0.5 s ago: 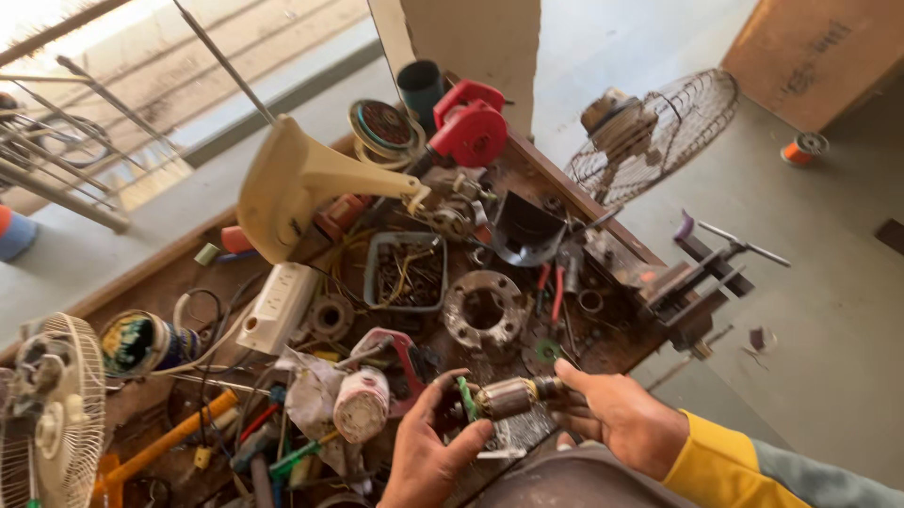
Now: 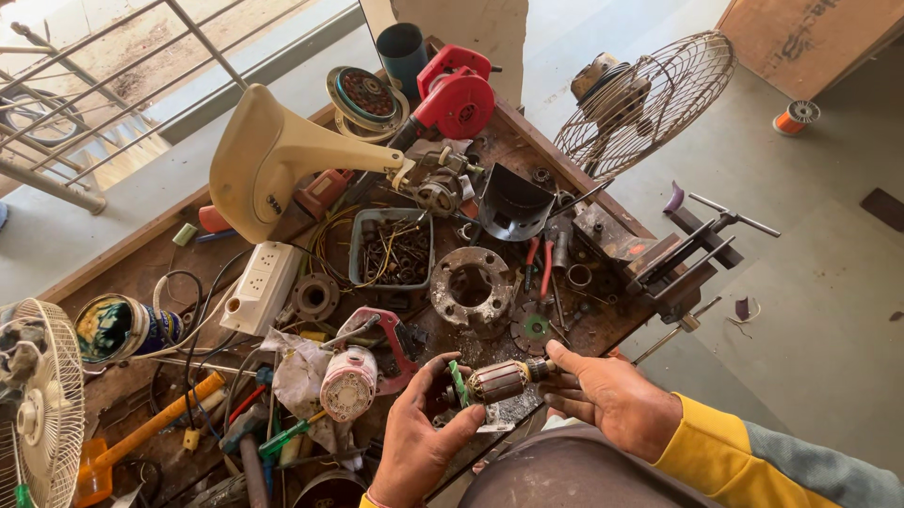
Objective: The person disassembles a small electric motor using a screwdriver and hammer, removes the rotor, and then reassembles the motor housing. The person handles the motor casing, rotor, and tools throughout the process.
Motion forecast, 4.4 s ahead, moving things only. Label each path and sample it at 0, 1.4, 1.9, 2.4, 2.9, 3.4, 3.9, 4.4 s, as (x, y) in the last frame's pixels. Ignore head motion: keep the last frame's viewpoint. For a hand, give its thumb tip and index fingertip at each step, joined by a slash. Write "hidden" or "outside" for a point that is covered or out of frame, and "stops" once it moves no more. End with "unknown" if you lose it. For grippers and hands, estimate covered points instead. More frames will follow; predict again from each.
motor rotor with green fan: (497, 381) (539, 356) (559, 322) (575, 326) (608, 356) (723, 488) (686, 366) (593, 382)
left hand: (482, 412)/(461, 357) (540, 367)/(498, 317) (574, 281)/(535, 261) (570, 277)/(547, 257) (556, 278)/(568, 273) (543, 299)/(579, 305) (400, 369)/(394, 356) (300, 390)/(271, 377)
right hand: (555, 346)/(548, 369) (584, 344)/(570, 358) (573, 355)/(560, 355) (590, 326)/(580, 338) (574, 337)/(573, 343) (713, 447)/(711, 459) (662, 340)/(666, 370) (573, 343)/(570, 364)

